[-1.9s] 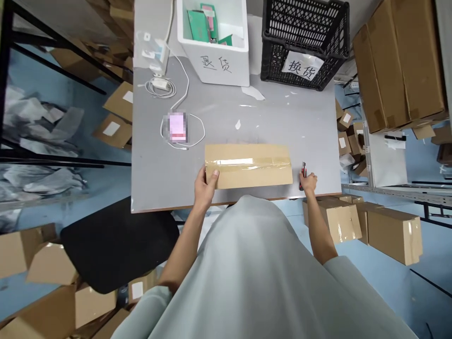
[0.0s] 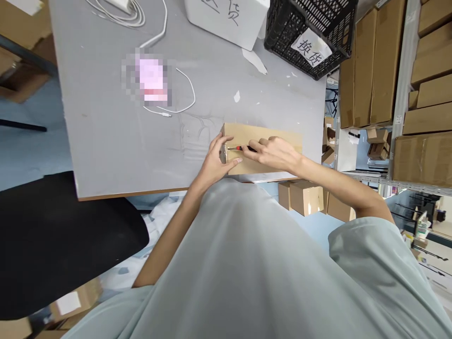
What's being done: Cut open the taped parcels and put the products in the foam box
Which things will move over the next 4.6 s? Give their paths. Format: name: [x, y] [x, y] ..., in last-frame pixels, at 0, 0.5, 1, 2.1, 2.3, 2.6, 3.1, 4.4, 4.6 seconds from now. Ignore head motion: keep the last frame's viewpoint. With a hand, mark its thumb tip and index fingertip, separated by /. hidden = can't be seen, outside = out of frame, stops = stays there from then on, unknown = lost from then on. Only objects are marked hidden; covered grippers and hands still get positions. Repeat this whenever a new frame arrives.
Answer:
long taped cardboard box: [260, 149] [259, 151] [255, 150] [268, 151] [280, 147] [276, 148] [283, 149] stops
red and black utility knife: [245, 149] [263, 147] [298, 149] [317, 144] [321, 141] [310, 144] [282, 162] [265, 168] [263, 164]
left hand: [241, 160]/[233, 138] [240, 158]/[228, 137] [238, 156]/[221, 136] [229, 155]/[213, 140] [248, 153]/[237, 141] [243, 135]/[241, 127] [253, 132]/[251, 126] [253, 136]/[253, 128] [252, 136]/[252, 129]
right hand: [258, 149]/[246, 151] [274, 148]/[262, 151] [308, 149]/[297, 151] [309, 145]/[304, 143] [316, 142]/[314, 141] [308, 145]/[310, 140] [281, 171]/[284, 158] [273, 183]/[264, 170] [274, 185]/[264, 170]

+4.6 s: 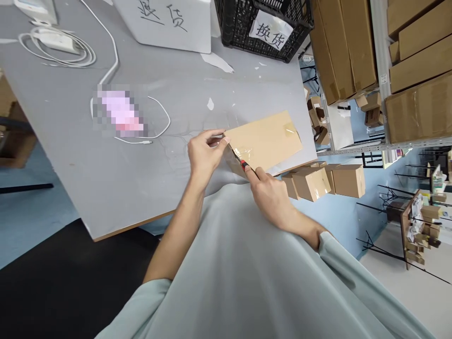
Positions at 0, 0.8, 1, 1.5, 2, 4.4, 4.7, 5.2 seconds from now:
long taped cardboard box: [263, 145] [263, 146] [271, 141] [262, 139] [261, 142] [247, 149] stops
red and black utility knife: [244, 165] [265, 180] [307, 154] [304, 138] [295, 135] [286, 129] [274, 131] [235, 157]
left hand: [229, 140]/[227, 132] [228, 139]/[224, 131] [262, 140]/[259, 126] [290, 134]/[280, 116] [287, 137]/[283, 122] unknown
right hand: [261, 182]/[249, 169] [278, 190]/[266, 177] [309, 160]/[305, 150] [306, 145]/[302, 134] [300, 145]/[292, 133] [281, 134]/[286, 138] [271, 141]/[274, 130] [253, 155]/[236, 152]

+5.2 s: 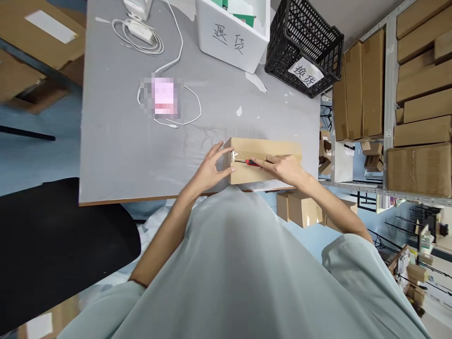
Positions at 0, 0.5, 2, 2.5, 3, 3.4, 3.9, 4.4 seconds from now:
long taped cardboard box: [263, 161] [263, 162] [255, 155] [249, 155] [274, 153] [279, 154] stops
red and black utility knife: [252, 163] [250, 163] [294, 158] [285, 158] [303, 151] [302, 156] [257, 169] [250, 166]
left hand: [238, 168]/[233, 149] [237, 167]/[235, 150] [246, 150]/[223, 136] [210, 144]/[182, 138] [252, 149]/[247, 149] [256, 138]/[253, 130] stops
right hand: [269, 165]/[253, 159] [269, 163]/[249, 158] [294, 156]/[296, 161] [289, 154]/[289, 163] [302, 153]/[304, 156] [297, 161]/[301, 160] [263, 177]/[263, 160] [264, 194]/[257, 172]

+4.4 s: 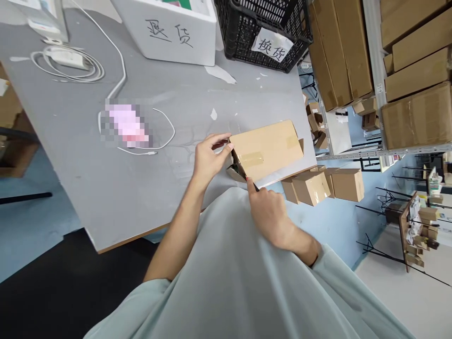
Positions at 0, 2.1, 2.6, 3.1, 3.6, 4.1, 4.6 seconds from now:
long taped cardboard box: [265, 153] [250, 160] [251, 160] [250, 157] [248, 155] [246, 154] [246, 150]
red and black utility knife: [241, 170] [292, 162] stops
left hand: [232, 145]/[232, 136] [208, 160]/[201, 151] [229, 180]/[229, 174] [232, 183]/[232, 189] [217, 161]/[205, 143] [216, 159]/[205, 143] [216, 161]/[208, 139]

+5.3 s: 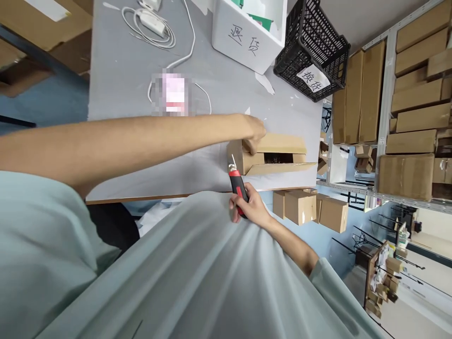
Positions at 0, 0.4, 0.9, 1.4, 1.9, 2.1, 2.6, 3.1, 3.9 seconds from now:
long taped cardboard box: [272, 155] [273, 157] [273, 157] [272, 157] [278, 156] [276, 154] [280, 149] [280, 154] [273, 166]
red and black utility knife: [237, 186] [236, 172] [234, 171] [257, 202] [301, 171] [295, 170] [304, 173] [317, 178] [317, 178]
left hand: [251, 154]/[252, 147] [258, 157]/[257, 149] [258, 154]/[261, 147] [260, 143]/[261, 132] [266, 151]/[254, 131] [261, 140]/[249, 127] [258, 115]/[245, 115] [262, 131]/[240, 113] [257, 180]/[255, 140]
right hand: [228, 193]/[237, 193] [234, 156]/[228, 175] [233, 154]/[226, 172] [239, 218]/[251, 219] [296, 172]/[297, 173] [290, 173]/[291, 173] [314, 165]/[307, 167] [301, 167]/[297, 169] [257, 171]/[250, 162]

